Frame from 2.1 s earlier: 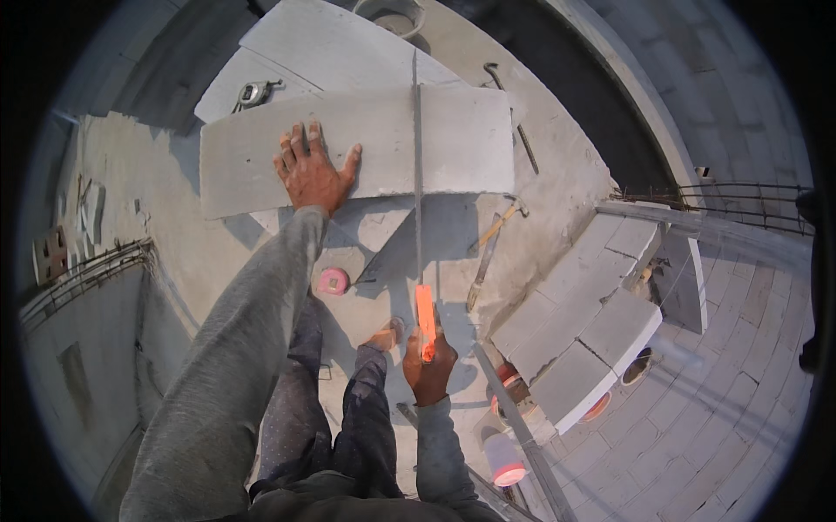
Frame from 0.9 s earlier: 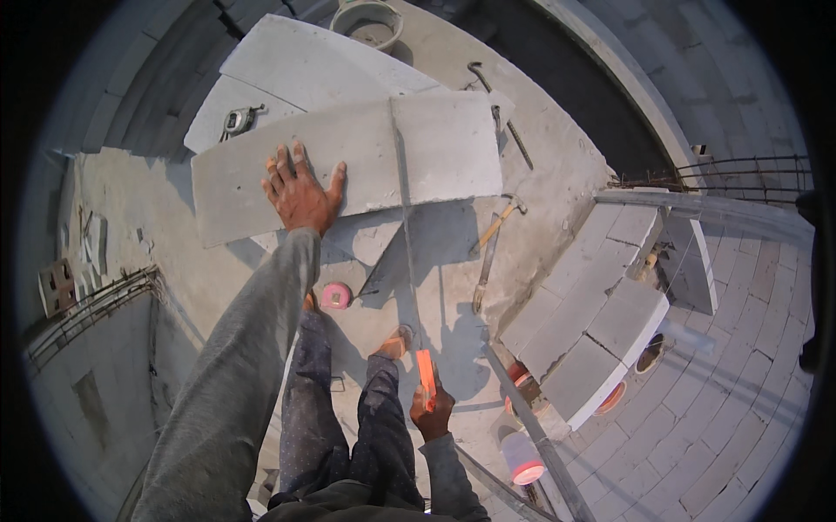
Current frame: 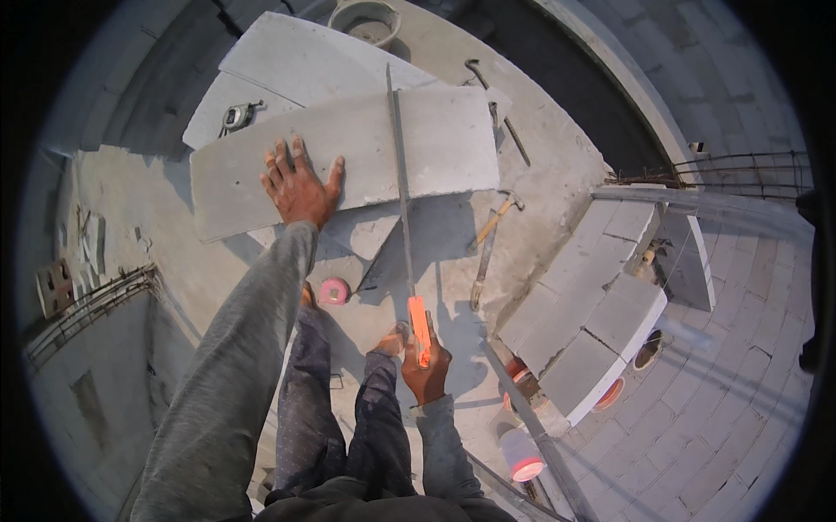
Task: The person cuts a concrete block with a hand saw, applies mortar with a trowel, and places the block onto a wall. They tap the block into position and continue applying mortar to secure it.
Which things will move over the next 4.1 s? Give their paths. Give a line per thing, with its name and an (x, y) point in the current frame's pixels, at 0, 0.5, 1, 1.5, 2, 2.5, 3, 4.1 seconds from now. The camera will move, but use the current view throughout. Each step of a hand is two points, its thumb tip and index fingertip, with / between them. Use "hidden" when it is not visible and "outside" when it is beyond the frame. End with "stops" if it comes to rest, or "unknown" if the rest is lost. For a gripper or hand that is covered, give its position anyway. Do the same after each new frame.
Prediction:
hand saw with orange handle: (408, 238) (401, 274) (395, 229) (405, 253) (411, 257) (411, 234) (414, 260) (416, 253)
right hand: (410, 361)/(427, 336) (408, 373)/(430, 350) (401, 359)/(428, 334) (410, 356)/(425, 334) (420, 363)/(433, 339) (418, 352)/(428, 331) (422, 353)/(435, 332) (418, 346)/(433, 320)

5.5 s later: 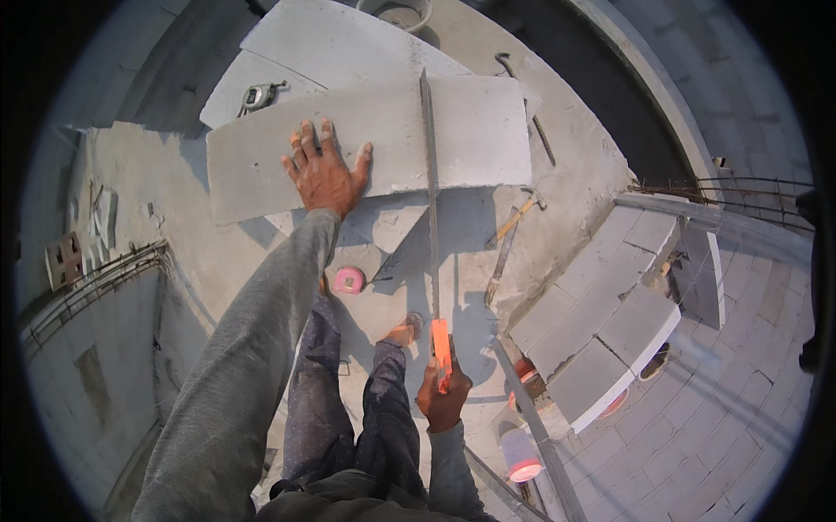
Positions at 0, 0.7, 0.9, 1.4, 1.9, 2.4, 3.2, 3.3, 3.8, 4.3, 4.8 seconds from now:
hand saw with orange handle: (435, 248) (438, 245) (434, 228) (439, 246) (435, 225) (437, 255) (437, 213) (437, 217) (441, 250) (436, 220) (439, 249)

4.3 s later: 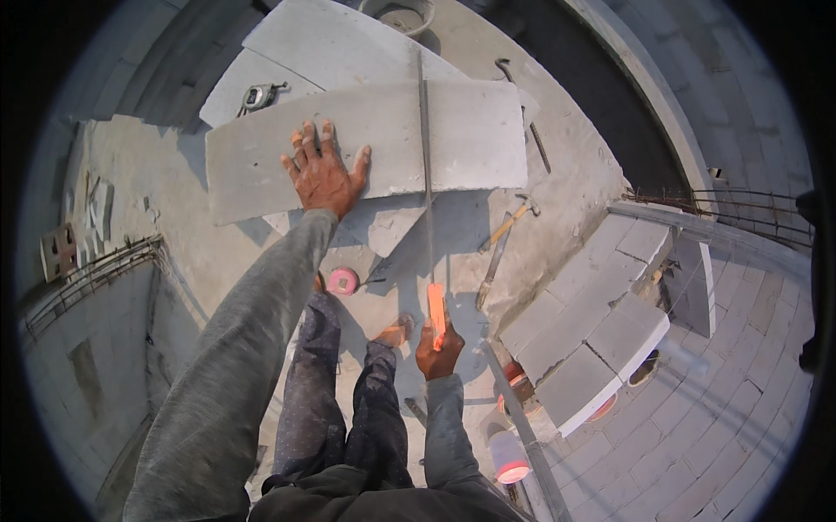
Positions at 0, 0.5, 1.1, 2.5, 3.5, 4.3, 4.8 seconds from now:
hand saw with orange handle: (430, 224) (432, 254) (436, 250) (337, 53) stops
large grey concrete block: (366, 144) (366, 144) (366, 144) (348, 179) (364, 198) (356, 178) (321, 179)
right hand: (427, 335)/(441, 316) (431, 340)/(442, 320) (426, 350)/(437, 331) (449, 94)/(497, 58) (515, 237)/(506, 245) (496, 230)/(493, 244) (488, 232)/(483, 237)

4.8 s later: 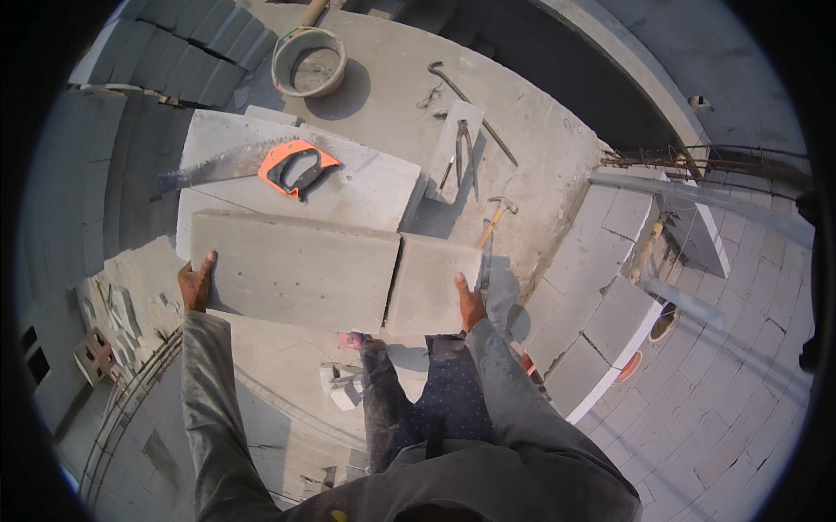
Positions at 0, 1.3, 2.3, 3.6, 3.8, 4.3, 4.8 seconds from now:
large grey concrete block: (298, 274) (323, 312) (417, 336) (573, 294) (561, 289) (573, 259) (564, 224)
small concrete block offcut: (434, 286) (466, 218) (474, 209) stops
left hand: (214, 251)/(211, 262) (250, 342)/(267, 346) (333, 378)/(348, 375) (541, 293)/(502, 289) (544, 286)/(513, 282) (568, 241)/(544, 236) (569, 205)/(547, 193)
right hand: (454, 278)/(455, 275) (454, 226)/(456, 231) (408, 386)/(469, 350) (586, 280)/(557, 281) (570, 282)/(545, 280) (582, 268)/(563, 261) (564, 241)/(553, 232)

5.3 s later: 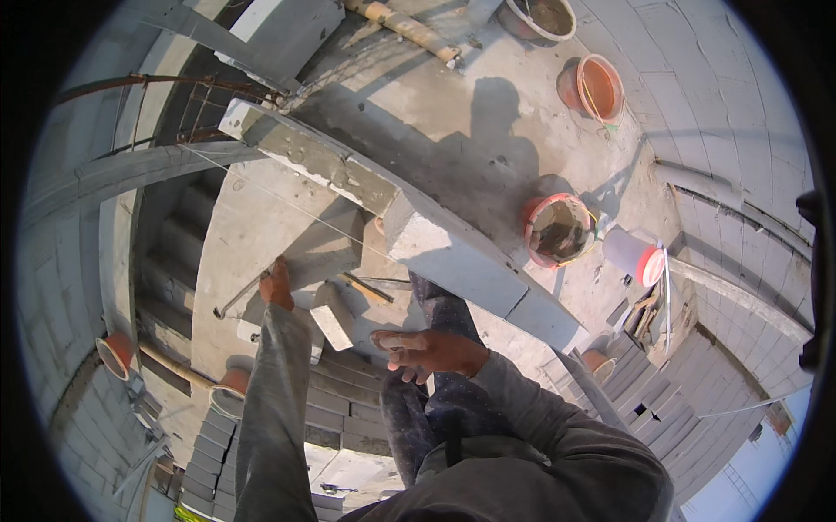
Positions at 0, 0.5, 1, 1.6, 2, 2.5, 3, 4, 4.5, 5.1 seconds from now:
large grey concrete block: (320, 248) (313, 252) (300, 260) (314, 243) (321, 234) (298, 259) (283, 252) (325, 328) (374, 392) (361, 360)
red mortar bucket with yellow handle: (558, 228) (558, 228) (558, 228) (555, 230) (556, 230) (554, 231) (551, 231) (646, 157) (192, 487) (270, 318)
trowel with wooden handle: (541, 236) (541, 236) (541, 236) (541, 236) (541, 236) (541, 236) (541, 236) (572, 251) outside (314, 306)
left hand: (283, 256)/(271, 265) (287, 262)/(268, 250) (288, 273)/(291, 270) (310, 232)/(281, 233) (317, 219)/(283, 215) (289, 264)/(267, 254) (277, 265)/(270, 244) (343, 354)/(293, 363) (389, 412)/(354, 422) (386, 386)/(351, 390)
right hand: (392, 354)/(388, 345) (550, 241)/(551, 245) (557, 224)/(566, 224) (569, 222)/(582, 205) (571, 225)/(585, 204) (568, 230)/(585, 213) (574, 228)/(586, 214) (743, 241)/(727, 230) unknown

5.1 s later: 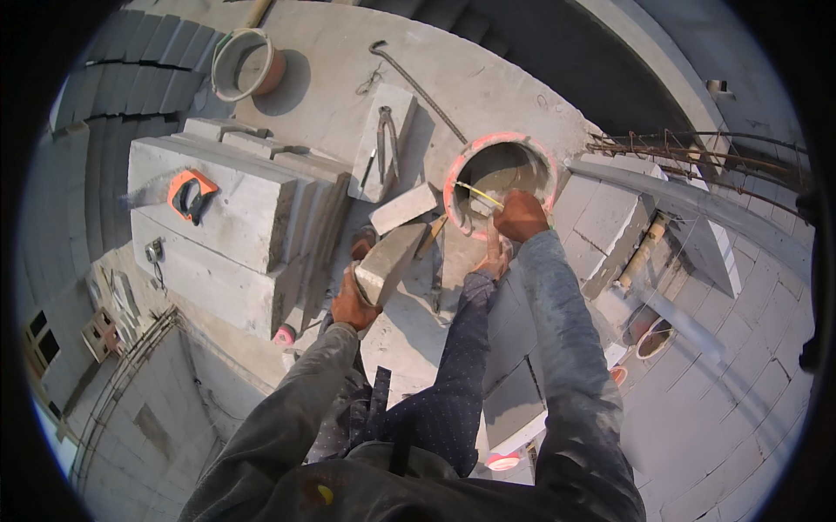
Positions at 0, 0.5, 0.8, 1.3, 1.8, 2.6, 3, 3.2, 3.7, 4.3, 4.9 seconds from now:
large grey concrete block: (389, 264) (378, 249) (364, 260) stops
red mortar bucket with yellow handle: (500, 185) (500, 171) (512, 175) (495, 194) (473, 212) (539, 243) (472, 167) (395, 175) (341, 197) (369, 222) (369, 291)
trowel with wooden handle: (494, 228) (493, 210) (499, 206) (489, 231) (479, 221) (469, 233) (464, 249) (509, 253) (568, 306) (629, 398) (608, 356)
left hand: (379, 307)/(353, 263) (345, 281)/(330, 243) (430, 267)/(394, 203) (451, 184)/(434, 177) (407, 230)/(415, 188) (436, 264)/(453, 211) (361, 182)/(358, 148) (308, 216)/(305, 189) (268, 209)/(271, 185) (292, 241)/(292, 225) (301, 327)/(295, 314)
right hand: (496, 211)/(508, 211) (500, 195)/(505, 195) (498, 219)/(501, 214) (506, 267)/(542, 247) (498, 228)/(490, 259) (479, 301)/(499, 263) (466, 327)/(461, 307) (502, 294)/(491, 287) (557, 324)/(554, 312) (602, 418)/(601, 407) (598, 396)/(601, 384)

